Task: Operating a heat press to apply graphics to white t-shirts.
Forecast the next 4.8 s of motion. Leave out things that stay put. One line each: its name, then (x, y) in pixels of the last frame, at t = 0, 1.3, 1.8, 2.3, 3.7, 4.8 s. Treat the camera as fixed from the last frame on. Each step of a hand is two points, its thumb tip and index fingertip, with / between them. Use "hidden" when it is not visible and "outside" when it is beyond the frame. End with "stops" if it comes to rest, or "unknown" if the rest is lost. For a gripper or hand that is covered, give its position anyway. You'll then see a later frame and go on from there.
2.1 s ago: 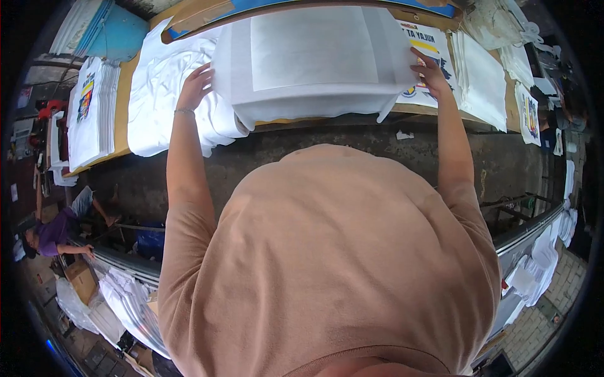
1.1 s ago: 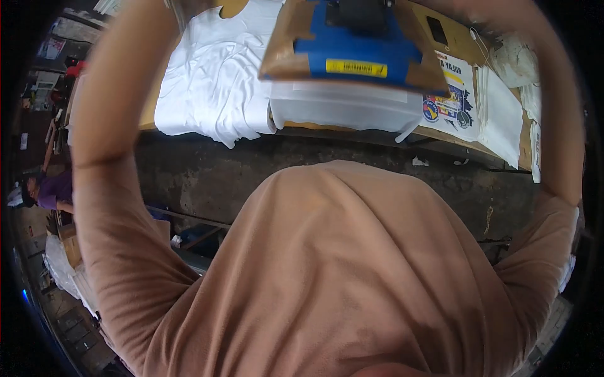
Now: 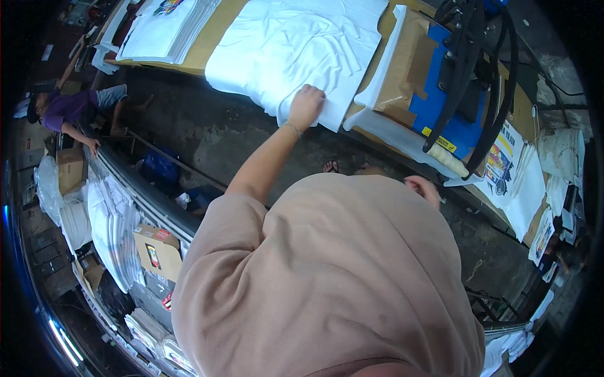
plain white t-shirt: (297, 64) (261, 55) (261, 73) (266, 81) (227, 19) (184, 39)
left hand: (326, 104)/(325, 96) (218, 34)/(231, 36) (226, 47)/(242, 53) (229, 61)/(236, 66) (176, 19)/(179, 12) (111, 25)/(109, 19)
right hand: (408, 188)/(410, 178) (395, 63)/(391, 61) (381, 91)/(378, 90) (370, 114)/(368, 112) (423, 111)/(427, 99) (532, 175)/(545, 158)

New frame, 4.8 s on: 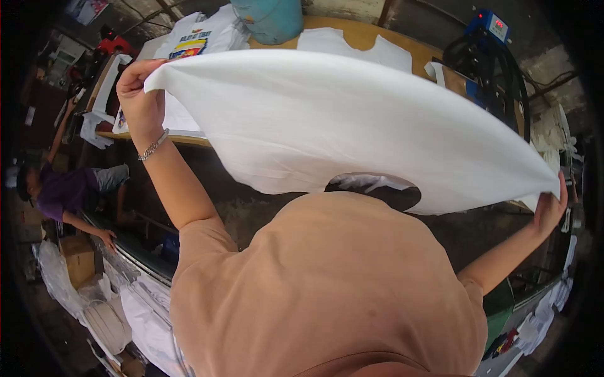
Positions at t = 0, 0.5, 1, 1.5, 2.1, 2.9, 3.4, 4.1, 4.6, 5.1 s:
blue heat press upper platen with lever handle: (486, 92) (486, 92) (486, 92) (486, 92) (514, 165) (519, 168) (520, 172) stops
plain white t-shirt: (340, 127) (352, 134) (351, 128) (394, 160) stops
left hand: (160, 77)/(156, 64) (241, 76)/(247, 68) (291, 84)/(292, 78) (492, 169)/(495, 166) (493, 187)/(487, 182) (492, 190)/(487, 185) stops
right hand: (552, 187)/(556, 172) (464, 117)/(457, 104) (414, 145)/(411, 139) (430, 253)/(428, 252) (479, 314)/(483, 323) (479, 312)/(485, 318) stops

